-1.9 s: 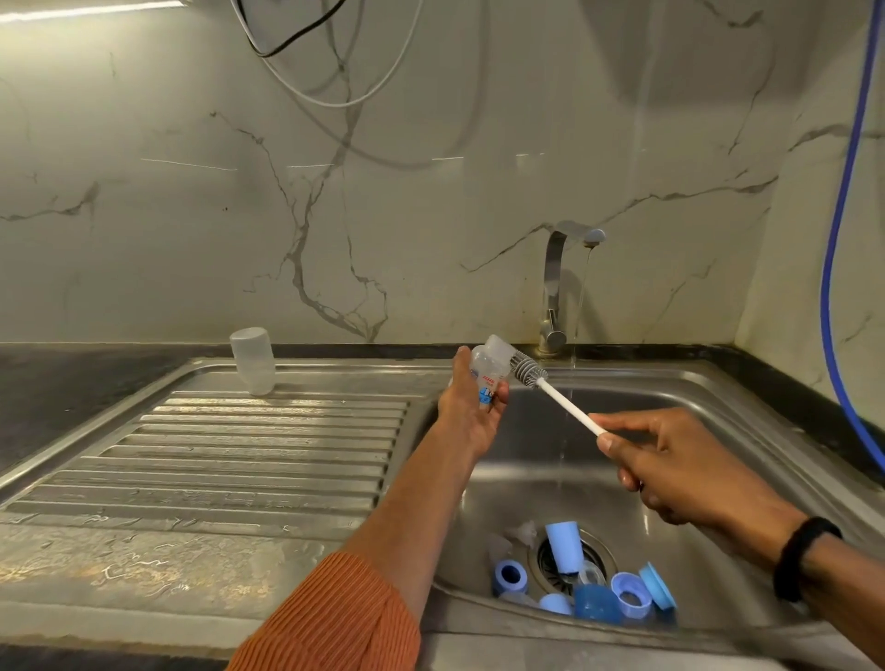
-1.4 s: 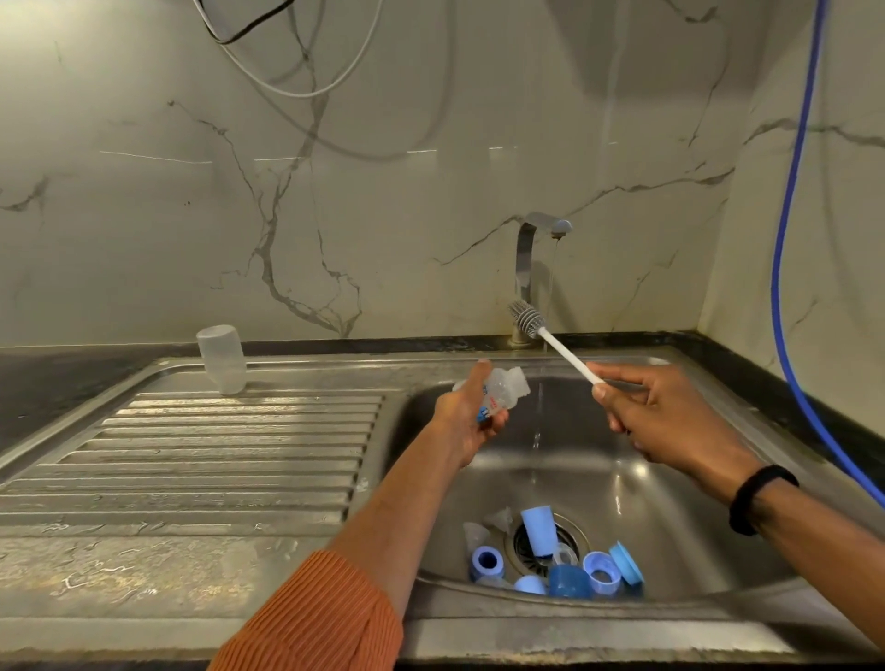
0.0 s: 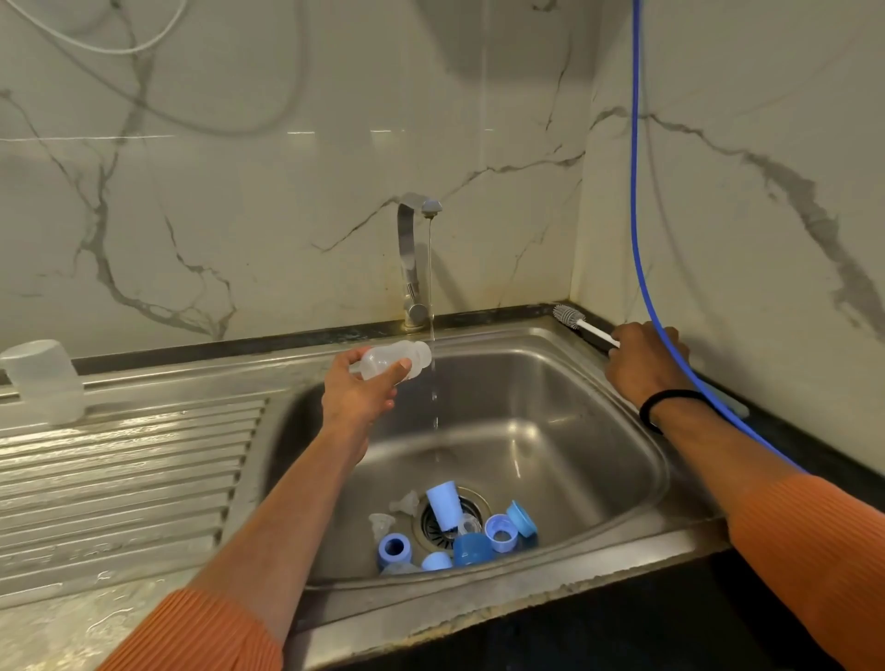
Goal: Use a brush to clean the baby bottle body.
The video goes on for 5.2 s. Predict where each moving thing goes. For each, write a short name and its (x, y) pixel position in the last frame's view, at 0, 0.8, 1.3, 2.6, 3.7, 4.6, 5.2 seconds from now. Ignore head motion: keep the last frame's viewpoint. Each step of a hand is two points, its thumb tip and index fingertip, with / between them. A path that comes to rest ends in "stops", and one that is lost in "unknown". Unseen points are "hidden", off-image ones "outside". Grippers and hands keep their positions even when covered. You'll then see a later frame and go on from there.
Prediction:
white and grey bottle brush: (619, 344) (639, 352) stops
clear baby bottle with colored print: (393, 361) (401, 335) (413, 339) (424, 342) (442, 364) (438, 430) (422, 396)
left hand: (405, 360)/(366, 349) (409, 354)/(383, 325) (421, 355)/(405, 323) (391, 361)/(386, 361) (407, 405)/(402, 382) (409, 420)/(393, 376) (440, 414)/(411, 370)
right hand: (621, 352)/(621, 345) (417, 323)/(410, 323) (441, 303)/(431, 334) (400, 318)/(423, 314) (436, 342)/(447, 337) (420, 403)/(432, 400) (456, 385)/(449, 401)

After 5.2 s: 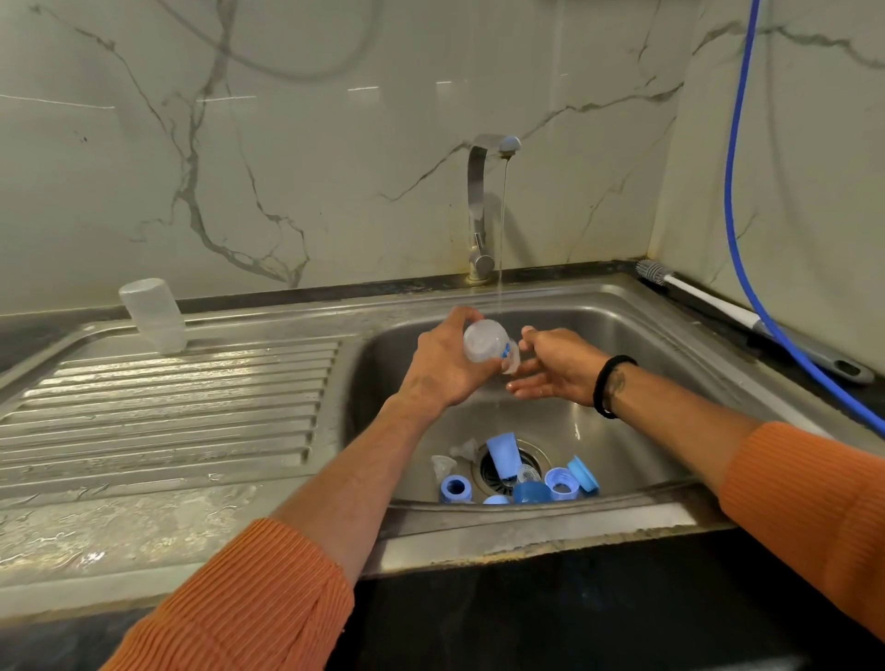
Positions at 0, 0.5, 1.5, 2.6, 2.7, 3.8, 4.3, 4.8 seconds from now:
clear baby bottle with colored print: (489, 344) (490, 339) (494, 300) (513, 294) (521, 295) (477, 339) (293, 316) (205, 315)
left hand: (508, 364)/(479, 319) (491, 331)/(461, 304) (463, 268)/(483, 305) (475, 270)/(487, 294) (489, 253)/(492, 284) (425, 355)/(419, 320) (232, 333)/(251, 307) (137, 359)/(137, 341)
right hand: (523, 337)/(514, 354) (477, 347)/(494, 324) (481, 273)/(490, 297) (515, 252)/(528, 293) (519, 255)/(524, 308) (484, 356)/(454, 316) (267, 328)/(281, 276) (189, 329)/(194, 292)

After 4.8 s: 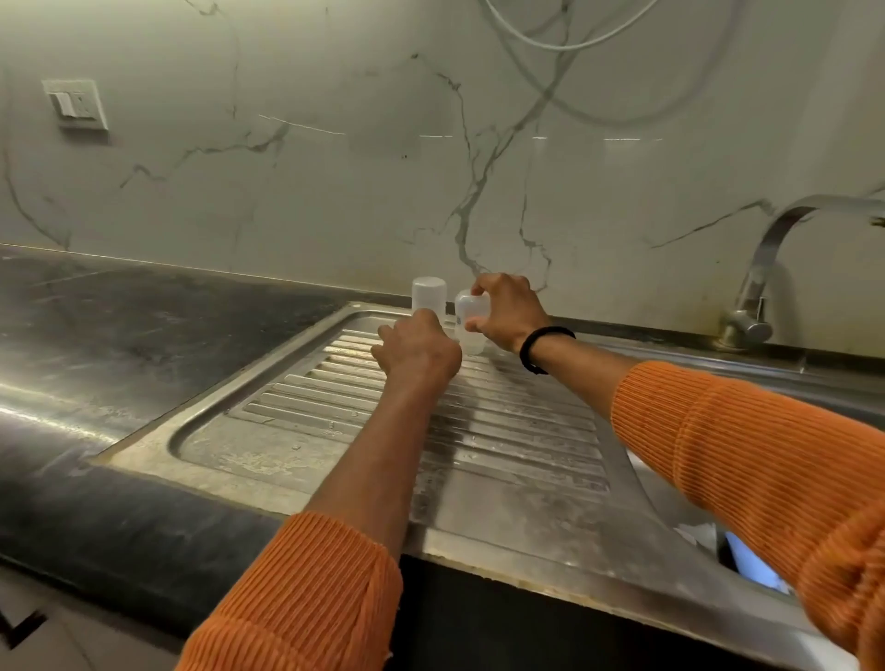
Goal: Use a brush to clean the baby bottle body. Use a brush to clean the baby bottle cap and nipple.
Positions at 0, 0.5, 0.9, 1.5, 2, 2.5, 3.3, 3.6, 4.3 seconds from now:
plain clear baby bottle: (729, 604) (729, 604) (729, 604) (729, 604) (729, 604) (729, 604) (729, 604) (729, 604) (744, 622)
left hand: (439, 345)/(433, 329) (436, 351)/(432, 337) (471, 344)/(459, 328) (721, 445)/(706, 434) (697, 478)/(694, 480) (722, 526)/(693, 515) (722, 527)/(695, 515) (742, 536)/(733, 523) (682, 487)/(690, 493)
right hand: (468, 328)/(477, 297) (464, 325)/(477, 285) (495, 321)/(508, 273) (747, 506)/(744, 482) (744, 540)/(760, 532) (759, 545)/(755, 521) (779, 548)/(777, 542) (770, 549)/(773, 542) (715, 611)/(741, 614)

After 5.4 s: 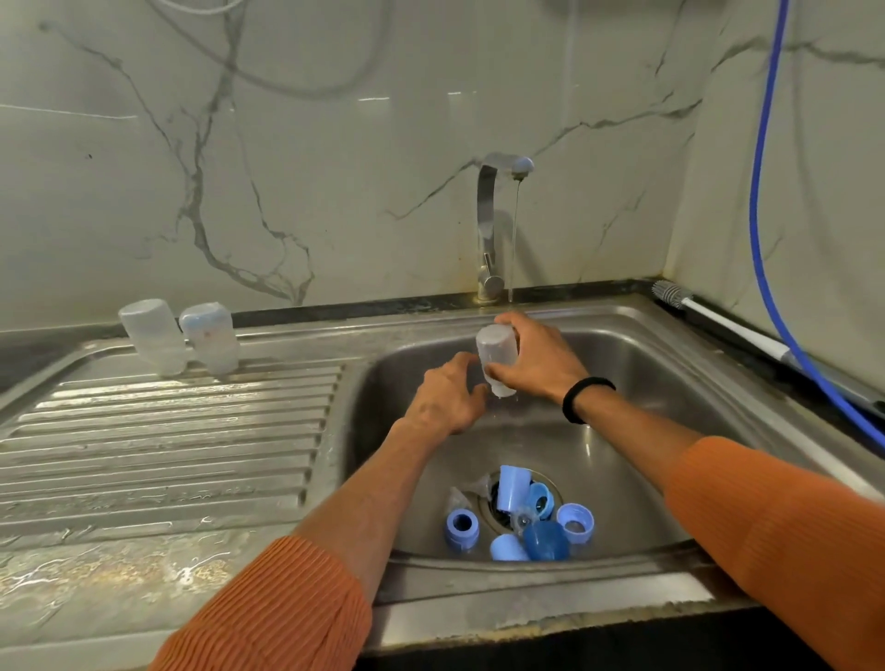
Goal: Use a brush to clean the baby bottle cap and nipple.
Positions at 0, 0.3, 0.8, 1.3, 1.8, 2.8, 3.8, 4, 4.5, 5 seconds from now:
white and grey bottle brush: (756, 339) (756, 339) (756, 339) (756, 339) (756, 339) (678, 327) (606, 379) (593, 389) (582, 376) (565, 384)
plain clear baby bottle: (498, 358) (497, 339) (496, 325) (520, 302) (504, 309) (449, 382) (468, 371) (477, 369) (451, 355) (441, 366)
left hand: (488, 386)/(474, 355) (514, 366)/(487, 322) (490, 313)/(483, 309) (534, 251)/(516, 280) (549, 291)/(505, 280) (433, 394)/(473, 367) (468, 405)/(483, 347) (479, 407)/(486, 346) (451, 381)/(441, 340) (436, 380)/(433, 345)
right hand: (485, 370)/(499, 323) (490, 320)/(500, 310) (498, 301)/(514, 301) (551, 285)/(520, 330) (598, 305)/(610, 312) (661, 324)/(644, 326) (565, 372)/(545, 370) (549, 375)/(527, 369) (532, 368)/(509, 356) (520, 383)/(505, 370)

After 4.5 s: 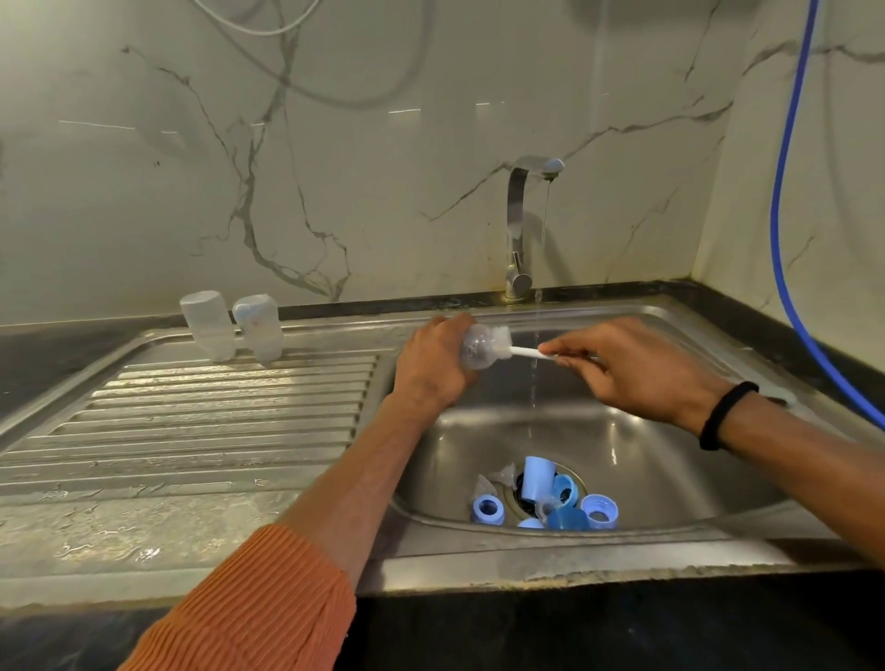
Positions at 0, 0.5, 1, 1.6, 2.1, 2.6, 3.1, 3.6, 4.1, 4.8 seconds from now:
white and grey bottle brush: (608, 364) (591, 371) (604, 346) (605, 319) (613, 325) (570, 355) (606, 339) (559, 367) (586, 357) (613, 303)
plain clear baby bottle: (481, 346) (471, 356) (468, 345) (460, 354) (472, 373) (433, 321) (459, 354) (427, 327) (456, 354) (465, 379)
left hand: (481, 369)/(472, 331) (467, 368)/(465, 336) (468, 380)/(466, 337) (457, 388)/(462, 349) (459, 418)/(477, 382) (421, 336)/(418, 302) (449, 369)/(457, 339) (413, 345)/(409, 305) (459, 392)/(455, 349) (506, 397)/(481, 402)
right hand: (560, 357)/(538, 345) (548, 370)/(534, 359) (578, 344)/(579, 344) (622, 331)/(618, 320) (621, 338)/(625, 322) (589, 360)/(579, 357) (629, 320)/(655, 350) (565, 363)/(564, 366) (597, 354)/(592, 352) (627, 309)/(614, 295)

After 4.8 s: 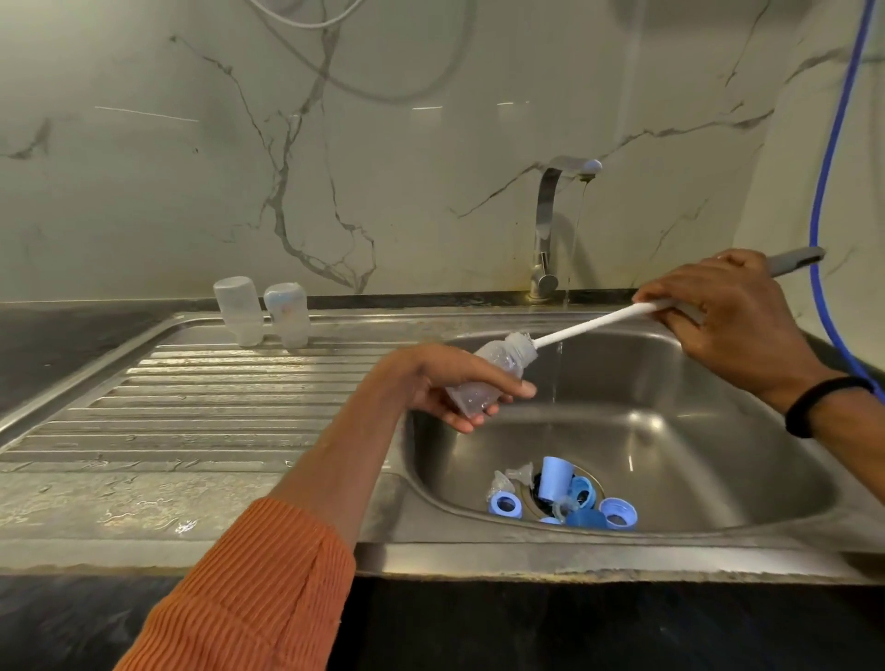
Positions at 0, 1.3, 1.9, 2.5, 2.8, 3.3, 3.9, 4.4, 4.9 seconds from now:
white and grey bottle brush: (647, 307) (564, 353) (566, 349) (575, 353) (582, 359) (590, 343) (753, 342) (716, 331) (825, 343)
plain clear baby bottle: (492, 375) (436, 327) (428, 318) (435, 324) (465, 330) (447, 310) (529, 337) (528, 345) (566, 347)
left hand: (534, 394)/(506, 399) (447, 339)/(416, 320) (456, 330)/(419, 333) (466, 332)/(442, 333) (494, 342)/(477, 340) (470, 273)/(481, 317) (536, 308)/(529, 334) (549, 330)/(514, 331) (587, 335)/(559, 329)
right hand: (660, 314)/(647, 299) (582, 365)/(547, 333) (570, 354)/(541, 330) (580, 355)/(550, 332) (585, 362)/(557, 341) (589, 347)/(561, 322) (737, 339)/(742, 342) (704, 337)/(698, 327) (836, 360)/(835, 345)

